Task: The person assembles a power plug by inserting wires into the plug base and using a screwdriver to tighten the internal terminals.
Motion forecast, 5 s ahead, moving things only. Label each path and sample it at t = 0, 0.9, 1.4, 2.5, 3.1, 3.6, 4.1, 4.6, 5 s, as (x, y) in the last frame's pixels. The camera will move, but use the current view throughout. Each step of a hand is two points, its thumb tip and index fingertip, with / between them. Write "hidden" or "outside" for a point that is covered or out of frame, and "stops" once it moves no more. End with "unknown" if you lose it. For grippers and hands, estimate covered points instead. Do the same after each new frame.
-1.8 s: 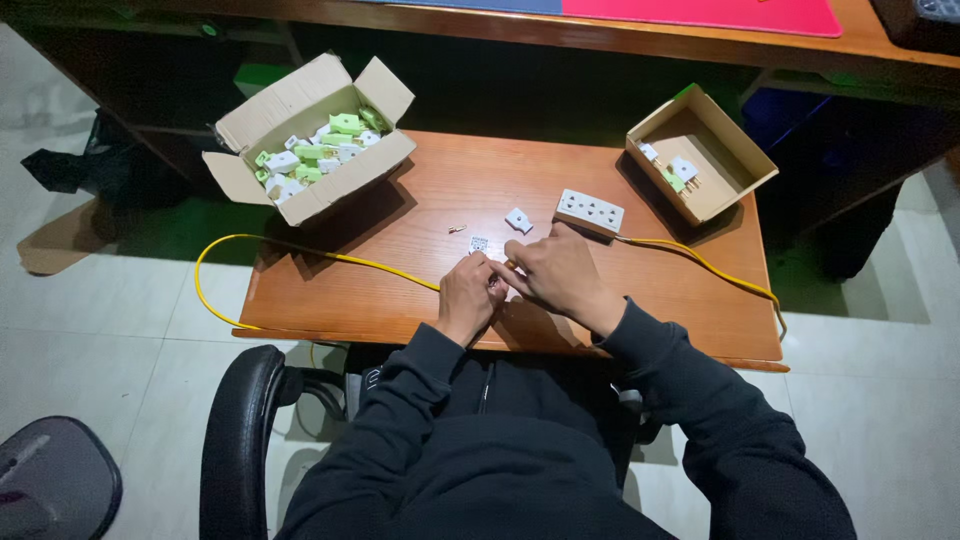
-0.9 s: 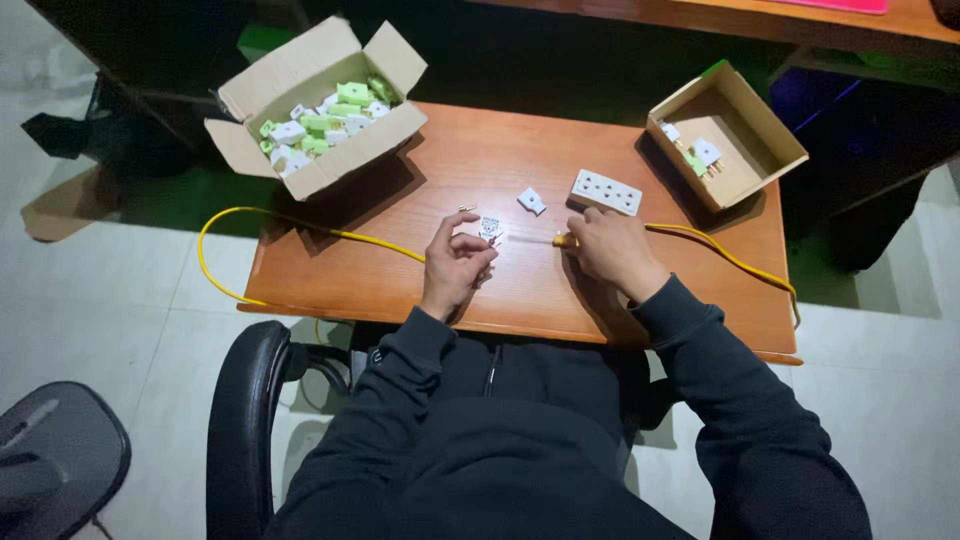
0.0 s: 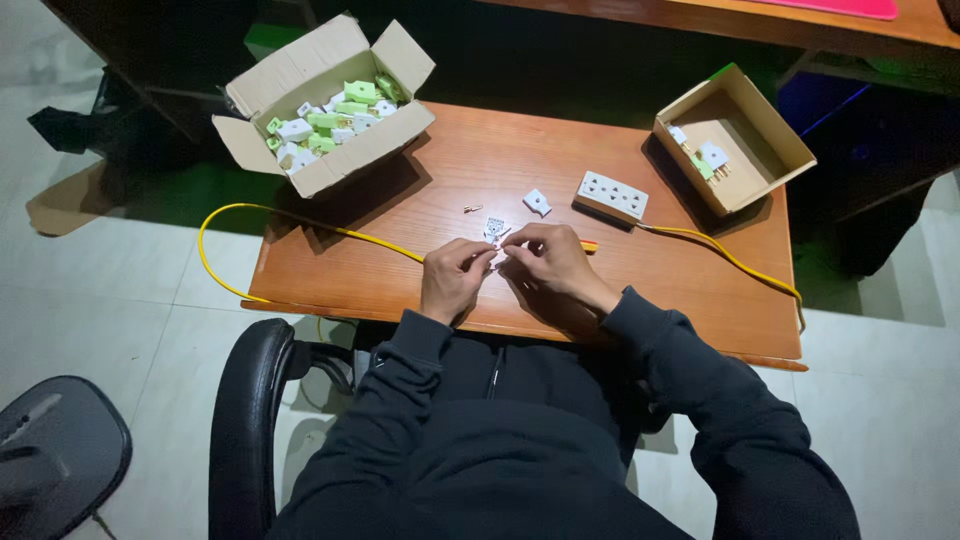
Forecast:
yellow power cable: (342, 229) (315, 232) (339, 231) (344, 227) stops
small metal plug pin: (471, 208) (495, 240) (508, 258) (505, 256) stops
left hand: (494, 252)/(496, 248) (455, 233)/(457, 227) (496, 252)/(496, 248) (495, 258)/(498, 256) (495, 259)/(497, 256) (495, 259)/(498, 255) (504, 258)/(499, 256) stops
right hand: (504, 250)/(499, 242) (496, 208)/(491, 201) (518, 272)/(513, 272) (518, 257)/(515, 262) (513, 256)/(516, 257) stops

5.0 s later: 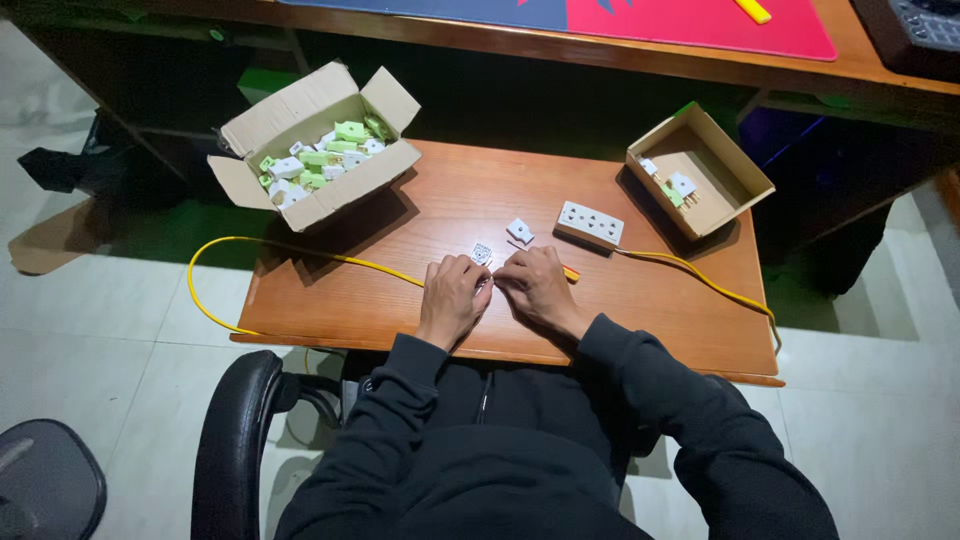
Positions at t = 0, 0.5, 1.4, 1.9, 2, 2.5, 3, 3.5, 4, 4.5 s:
screwdriver with orange and red handle: (558, 266) (558, 266) (538, 255) (517, 265) (510, 267) (502, 274) stops
right hand: (497, 282)/(497, 280) (498, 281)/(499, 278) (544, 262)/(541, 258) (519, 257)/(521, 262) (511, 263)/(517, 265) (494, 275)/(504, 271) (497, 273)/(506, 272) (495, 270)/(503, 269) (493, 272)/(501, 275) (492, 263)/(511, 257)

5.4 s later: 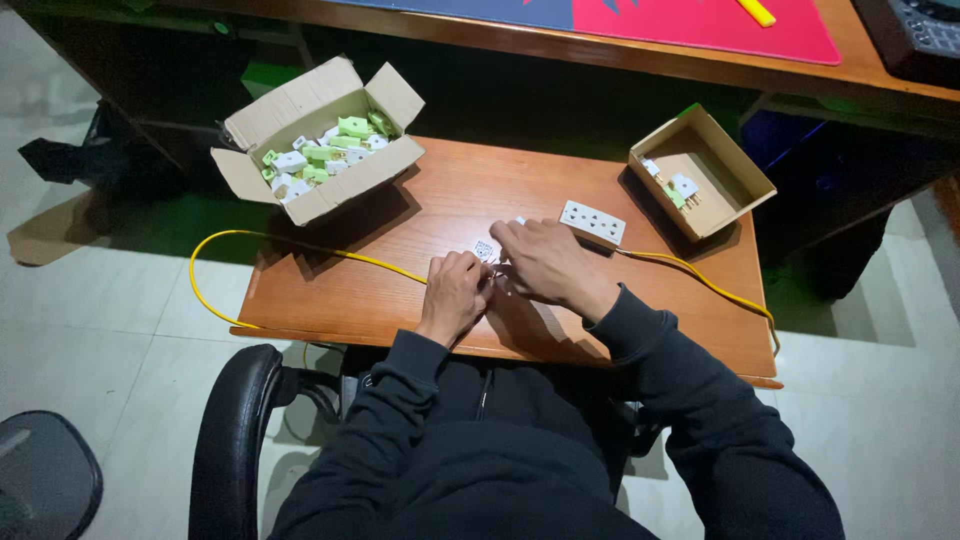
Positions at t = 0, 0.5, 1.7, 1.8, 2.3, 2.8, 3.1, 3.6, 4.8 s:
right hand: (493, 277)/(504, 247) (499, 257)/(504, 247) (497, 256)/(505, 247) (492, 267)/(498, 248) (498, 265)/(504, 256) (504, 256)/(500, 250) (501, 257)/(500, 252) (492, 260)/(505, 248) (499, 252)/(505, 239)

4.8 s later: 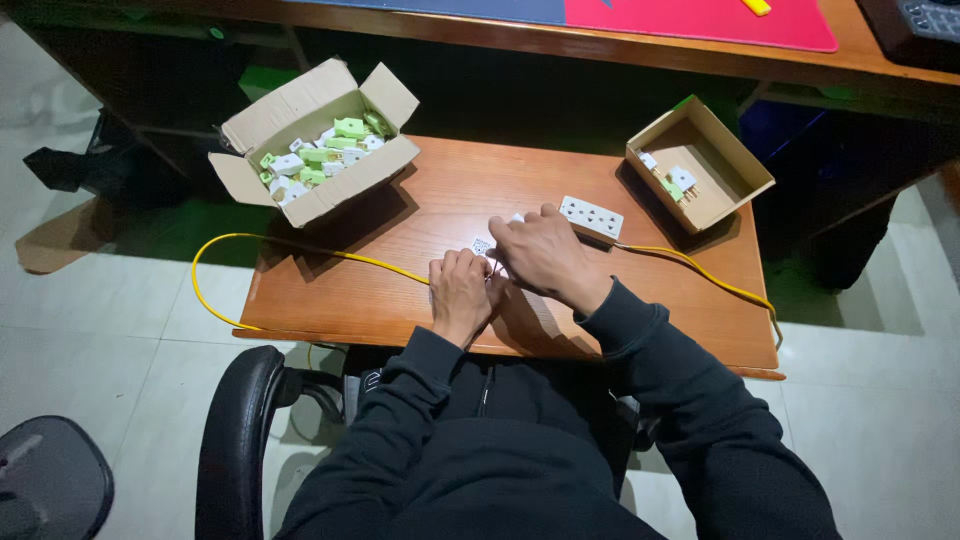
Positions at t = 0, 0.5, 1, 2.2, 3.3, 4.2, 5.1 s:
screwdriver with orange and red handle: (498, 268) (498, 269) hidden (565, 254) (549, 259) stops
left hand: (496, 276)/(487, 277) (498, 277)/(485, 278) (491, 278)/(482, 282) (489, 266)/(492, 263) (495, 272)/(489, 266) (465, 261)/(463, 246) (473, 265)/(472, 255)
right hand: (498, 249)/(503, 235) (492, 252)/(498, 240) (499, 269)/(487, 256) (566, 255)/(559, 247) (517, 281)/(513, 275) (491, 252)/(479, 238) (483, 276)/(493, 261)

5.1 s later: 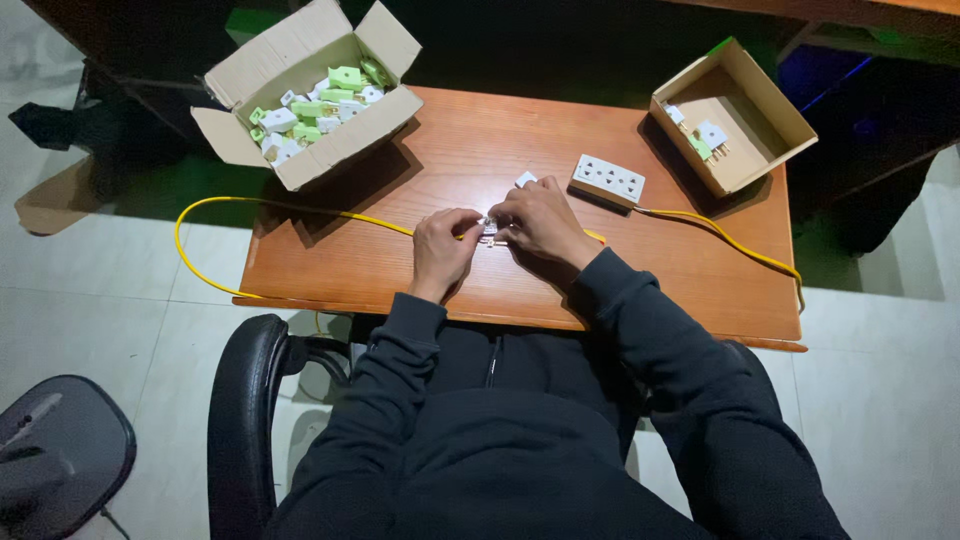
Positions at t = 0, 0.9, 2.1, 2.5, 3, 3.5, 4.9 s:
left hand: (481, 229)/(480, 219) (493, 238)/(490, 224) (497, 239)/(494, 232) stops
right hand: (492, 242)/(502, 226) (513, 217)/(505, 223) (509, 256)/(512, 249) (509, 248)/(508, 244) (515, 237)/(514, 231) (519, 228)/(509, 236) (514, 224)/(514, 233)

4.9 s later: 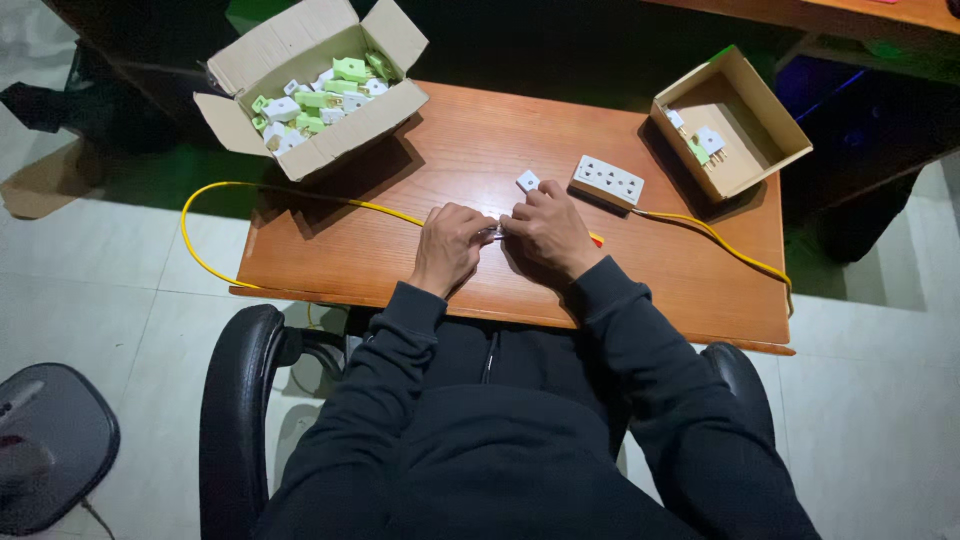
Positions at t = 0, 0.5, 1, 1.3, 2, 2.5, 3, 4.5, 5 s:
white plug cover: (528, 181) (528, 181) (528, 181) (528, 181) (528, 181) (525, 181) (529, 187) (554, 202) (541, 210)
right hand: (516, 220)/(515, 230) (505, 229)/(503, 222) (501, 231)/(504, 227) (499, 233)/(504, 233) (514, 211)/(510, 208) (522, 194)/(522, 170) (525, 200)/(517, 165) (567, 213)/(546, 197) (548, 211)/(542, 198)

